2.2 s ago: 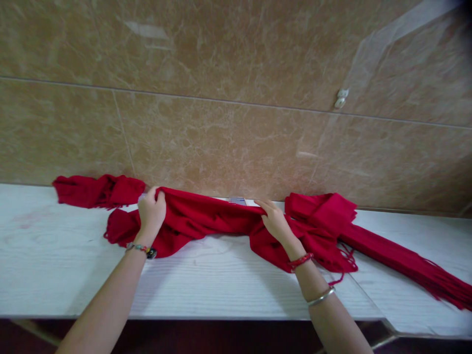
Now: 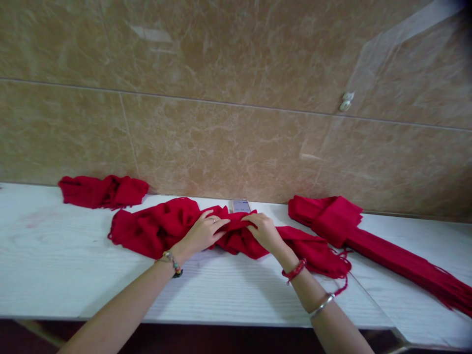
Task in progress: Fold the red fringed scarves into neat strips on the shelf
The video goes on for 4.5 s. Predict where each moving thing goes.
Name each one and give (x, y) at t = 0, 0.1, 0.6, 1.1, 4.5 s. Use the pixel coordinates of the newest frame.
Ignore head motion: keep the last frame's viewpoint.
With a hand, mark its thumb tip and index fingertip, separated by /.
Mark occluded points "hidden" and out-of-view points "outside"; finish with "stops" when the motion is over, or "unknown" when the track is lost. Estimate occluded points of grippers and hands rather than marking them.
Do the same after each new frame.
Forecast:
red fringed scarf: (230, 236) (230, 237) (211, 219) (217, 232) (220, 251)
left hand: (224, 230)/(229, 223) (218, 223)/(223, 222) (153, 191)/(156, 187) (219, 233)/(226, 224) (136, 221)/(135, 211)
right hand: (247, 224)/(239, 223) (250, 223)/(242, 221) (278, 218)/(267, 206) (272, 222)/(257, 211) (243, 242)/(243, 224)

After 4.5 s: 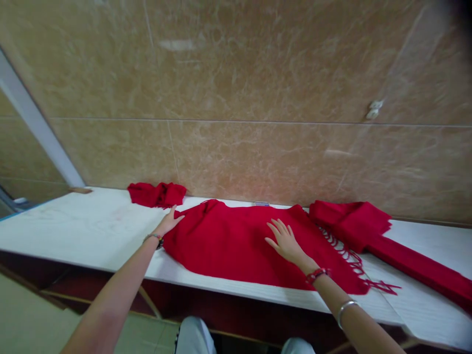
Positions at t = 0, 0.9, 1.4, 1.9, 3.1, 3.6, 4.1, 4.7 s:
red fringed scarf: (247, 244) (224, 248) (215, 247) (212, 246) (211, 247) (213, 246) (207, 249) (198, 248)
right hand: (267, 238)/(266, 224) (230, 239)/(225, 232) (232, 241)/(225, 233) (233, 242)/(226, 234) (236, 244)/(234, 234) (238, 244)/(236, 234) (241, 246)/(239, 235) (257, 241)/(257, 226)

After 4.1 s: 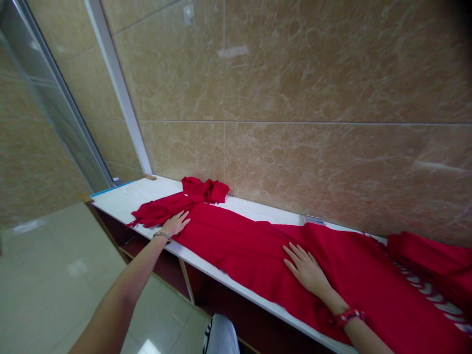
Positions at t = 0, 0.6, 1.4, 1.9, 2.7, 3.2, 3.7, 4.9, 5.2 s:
red fringed scarf: (247, 251) (239, 248) (240, 257) (241, 250) (236, 237) (247, 234) (249, 233) (246, 237) (245, 238)
right hand: (286, 260)/(284, 247) (310, 260)/(310, 243) (351, 270)/(357, 255) (346, 258)/(354, 250) (342, 238)/(342, 233) (359, 238)/(357, 241) (367, 241)/(354, 234) (375, 275)/(364, 272) (410, 293)/(392, 285)

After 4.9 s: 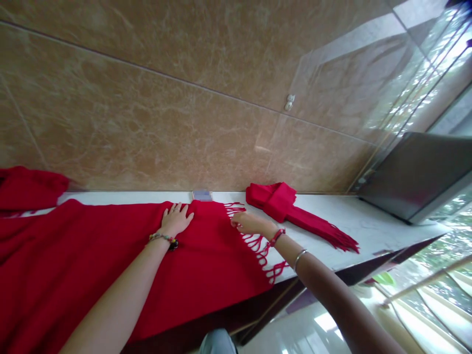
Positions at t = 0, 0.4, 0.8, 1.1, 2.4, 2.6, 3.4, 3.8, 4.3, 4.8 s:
red fringed scarf: (103, 256) (103, 257) (101, 254) (98, 255) (106, 249) (103, 254) (75, 250) (101, 275) (96, 281) (96, 279)
right hand: (240, 224)/(235, 226) (255, 226)/(248, 226) (276, 228)/(272, 231) (262, 248)/(255, 249) (292, 246)/(284, 248) (249, 228)/(242, 225) (229, 206)/(225, 204) (222, 206)/(219, 204) (240, 202)/(232, 198) (234, 199)/(231, 199)

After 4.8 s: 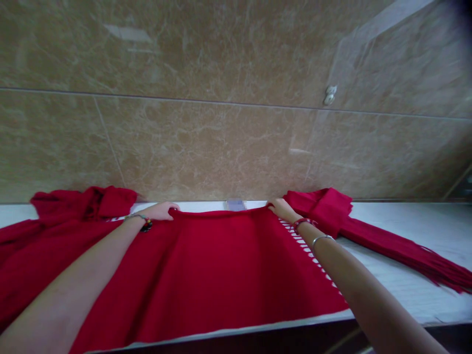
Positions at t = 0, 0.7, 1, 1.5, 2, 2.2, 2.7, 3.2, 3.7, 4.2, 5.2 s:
red fringed scarf: (155, 275) (149, 292) (151, 299) (154, 294) (136, 251) (138, 252) (129, 256) (127, 259) (140, 251) (161, 255) (158, 255)
left hand: (171, 219)/(180, 214) (129, 292)/(136, 283) (143, 291)/(139, 295) (191, 260)/(192, 242) (197, 239)/(200, 229) (201, 269)/(205, 260) (192, 253)/(196, 253) (190, 274)/(201, 268) (200, 276)/(206, 272) (261, 273)/(267, 253) (235, 272)/(242, 252)
right hand: (271, 207)/(267, 207) (323, 272)/(319, 276) (328, 303)/(328, 307) (283, 236)/(282, 236) (271, 233)/(263, 229) (282, 258)/(273, 254) (295, 250)/(283, 252) (306, 259)/(295, 261) (316, 253)/(309, 258) (335, 252)/(332, 255) (320, 261)/(316, 264)

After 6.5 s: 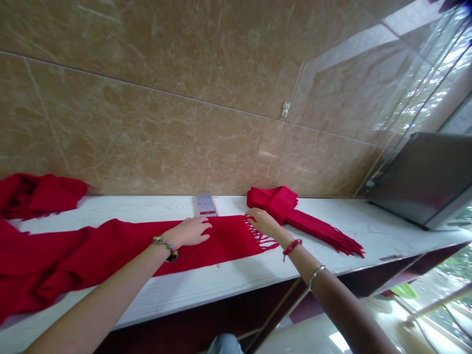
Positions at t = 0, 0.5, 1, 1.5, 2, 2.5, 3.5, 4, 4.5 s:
red fringed scarf: (107, 251) (120, 251) (126, 250) (125, 251) (125, 251) (125, 250) (129, 249) stops
left hand: (209, 236)/(213, 228) (230, 240)/(233, 230) stops
right hand: (250, 220)/(246, 218) (258, 212)/(255, 214) (256, 217)/(252, 217) (261, 218)/(258, 221) (264, 216)/(262, 219) (264, 218)/(259, 221) (264, 225)/(256, 231) (266, 232)/(257, 240) (270, 234)/(260, 240)

